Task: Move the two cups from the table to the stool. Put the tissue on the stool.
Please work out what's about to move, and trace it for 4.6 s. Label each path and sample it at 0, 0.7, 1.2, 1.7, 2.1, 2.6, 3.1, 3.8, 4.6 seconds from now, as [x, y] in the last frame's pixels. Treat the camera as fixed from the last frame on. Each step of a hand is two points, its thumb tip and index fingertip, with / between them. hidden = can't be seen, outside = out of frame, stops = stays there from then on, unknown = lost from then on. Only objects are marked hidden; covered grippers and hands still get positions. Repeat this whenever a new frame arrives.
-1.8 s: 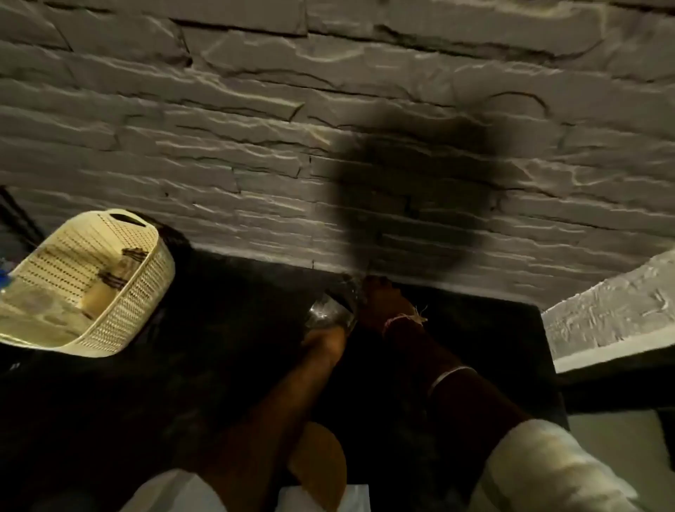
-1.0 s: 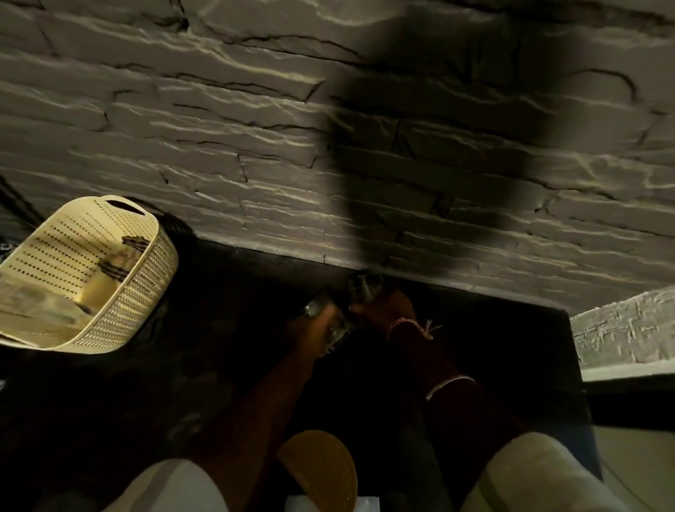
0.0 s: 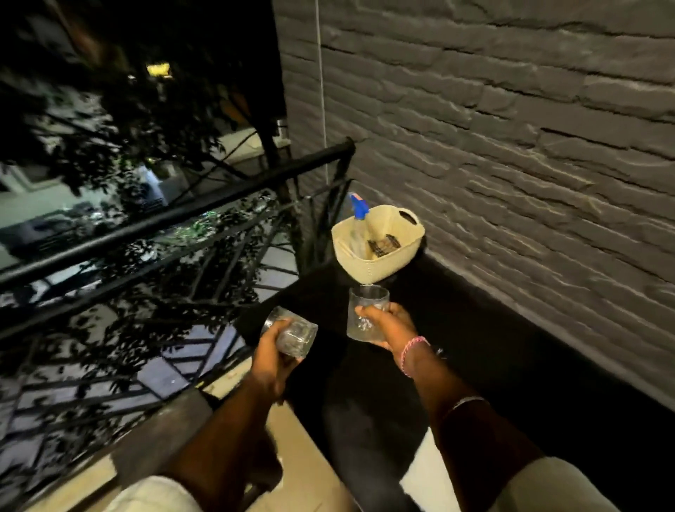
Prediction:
clear glass cup: [291, 333] [105, 445] [131, 459] [134, 464] stops
clear glass cup: [367, 312] [193, 384] [184, 403] [191, 417] stops
left hand: [290, 325]/[304, 326] [100, 440]/[77, 438] [147, 451]/[107, 457] [146, 455]/[124, 453] [135, 466]/[118, 459] [145, 458]/[110, 462] [138, 458]/[97, 457] [232, 387]/[230, 382] [424, 434]/[425, 430]
right hand: [358, 316]/[368, 309] [165, 407]/[194, 380] [163, 430]/[182, 388] [177, 436]/[187, 401] [184, 440]/[188, 406] [186, 442]/[187, 406] [178, 433]/[181, 388] [248, 384]/[242, 380] [449, 444]/[440, 433]

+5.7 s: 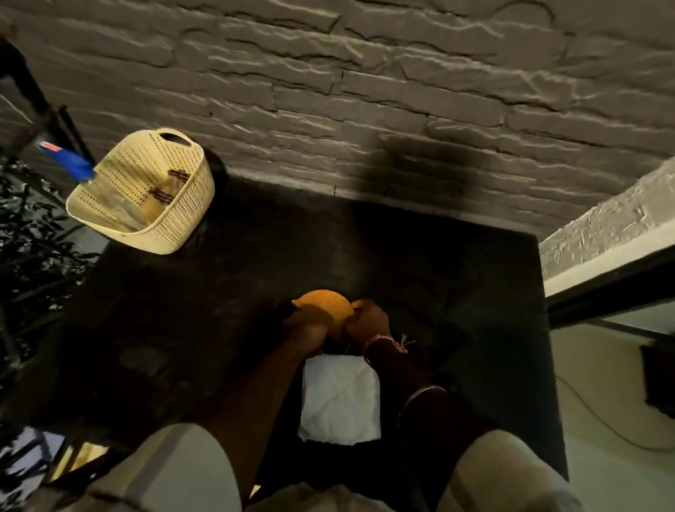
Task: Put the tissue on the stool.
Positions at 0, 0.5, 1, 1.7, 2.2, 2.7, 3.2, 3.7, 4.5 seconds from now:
white paper tissue: [341, 399] [341, 399] [345, 399] [337, 408] [339, 384] [328, 374] [316, 409] [240, 462] outside
right hand: [351, 321]/[353, 312] [344, 317]/[350, 309] [349, 380]/[358, 359] [336, 388]/[341, 380] [343, 360]/[335, 347] [343, 358]/[338, 348] [328, 398]/[321, 378] [254, 428]/[258, 409] outside

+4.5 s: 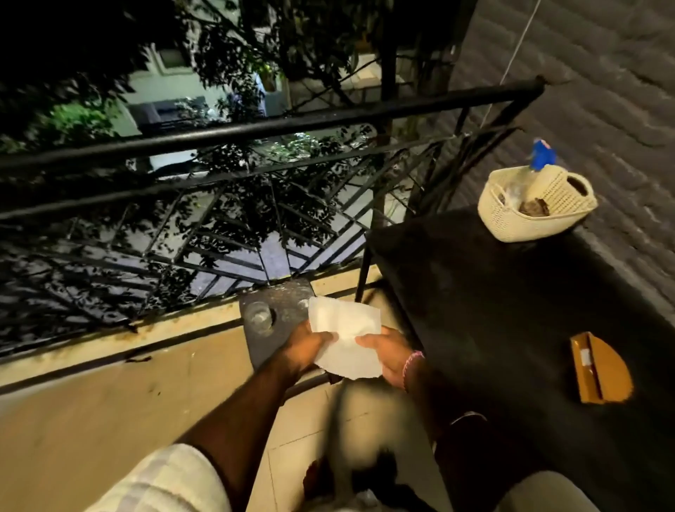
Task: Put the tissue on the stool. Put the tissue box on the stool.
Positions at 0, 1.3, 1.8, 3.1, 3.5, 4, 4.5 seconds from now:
white paper tissue: [345, 337] [310, 321] [285, 314] [286, 320] [281, 312] stops
left hand: [336, 340]/[332, 326] [281, 295]/[293, 309] [264, 291]/[269, 287] [277, 305]/[278, 295] [291, 304]/[291, 311] [425, 338]/[416, 344] [584, 378]/[582, 380]
right hand: [354, 341]/[356, 332] [338, 280]/[324, 299] [300, 316]/[295, 308] [289, 331]/[291, 328] [308, 322]/[303, 316] [435, 358]/[429, 348] [575, 385]/[573, 374]

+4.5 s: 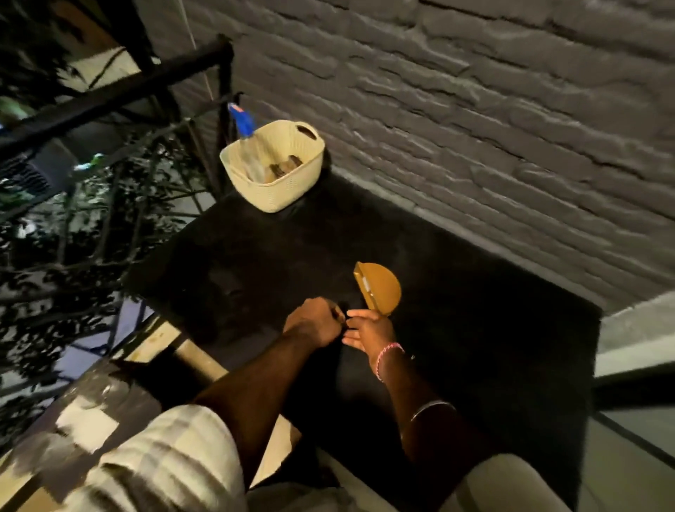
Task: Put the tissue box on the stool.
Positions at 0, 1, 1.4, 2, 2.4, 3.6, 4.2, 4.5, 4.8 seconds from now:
orange semicircular tissue holder: [378, 288] [361, 268] [300, 296] [194, 351] [42, 464] [30, 425] [51, 417] [54, 418] [48, 421]
left hand: [342, 321]/[346, 321] [349, 278]/[354, 281] [294, 316]/[289, 316] [184, 354]/[194, 362] [20, 440]/[45, 456] [35, 430]/[28, 435] [54, 430]/[53, 433] [62, 432]/[59, 434] [59, 437]/[57, 444]
right hand: [348, 325]/[344, 317] [365, 285]/[372, 282] [304, 310]/[325, 285] [193, 369]/[210, 336] [51, 488]/[65, 439] [54, 452]/[66, 422] [87, 427]/[90, 410] [88, 425]/[94, 407] [94, 428]/[96, 418]

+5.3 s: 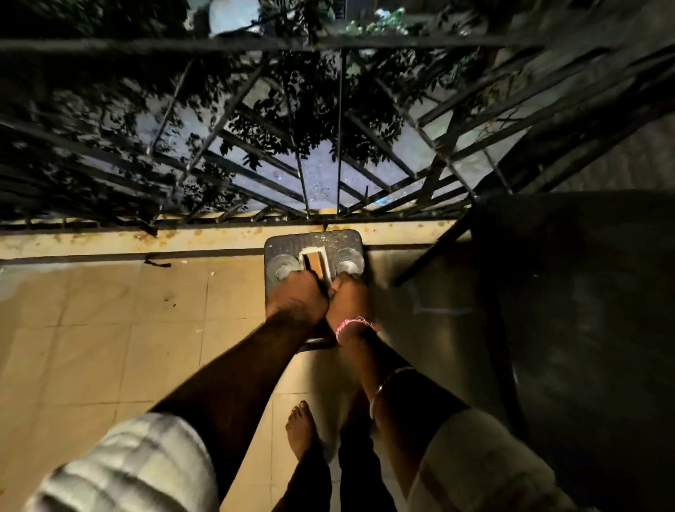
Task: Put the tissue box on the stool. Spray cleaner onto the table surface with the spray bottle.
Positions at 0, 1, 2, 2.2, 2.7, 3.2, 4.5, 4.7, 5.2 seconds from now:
left hand: [325, 290]/[314, 291] outside outside outside outside outside outside outside outside
right hand: [336, 293]/[332, 291] outside outside outside outside outside outside unknown

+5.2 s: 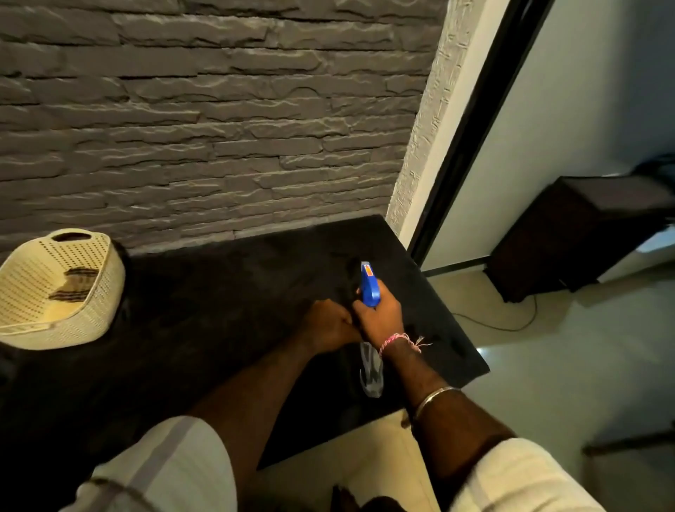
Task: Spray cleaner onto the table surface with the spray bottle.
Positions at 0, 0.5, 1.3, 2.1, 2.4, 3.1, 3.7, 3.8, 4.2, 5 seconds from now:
clear spray bottle with blue nozzle: [370, 329] [388, 320] [344, 318] [202, 381] [152, 435] [260, 370] [417, 383] [435, 396] [465, 446] [367, 396]
left hand: [363, 334]/[349, 335] [360, 326]/[357, 322] [311, 316]/[298, 312] [169, 390]/[147, 391] [107, 459]/[91, 465] [233, 377]/[216, 373] [384, 368]/[375, 356] [405, 379]/[395, 368] [441, 426]/[428, 406] [341, 389]/[325, 379]
right hand: [357, 305]/[360, 298] [374, 321]/[383, 314] [334, 322]/[343, 316] [186, 395]/[200, 378] [144, 445]/[157, 424] [249, 381]/[259, 360] [398, 380]/[416, 381] [414, 393]/[433, 394] [444, 438]/[460, 439] [347, 392]/[362, 390]

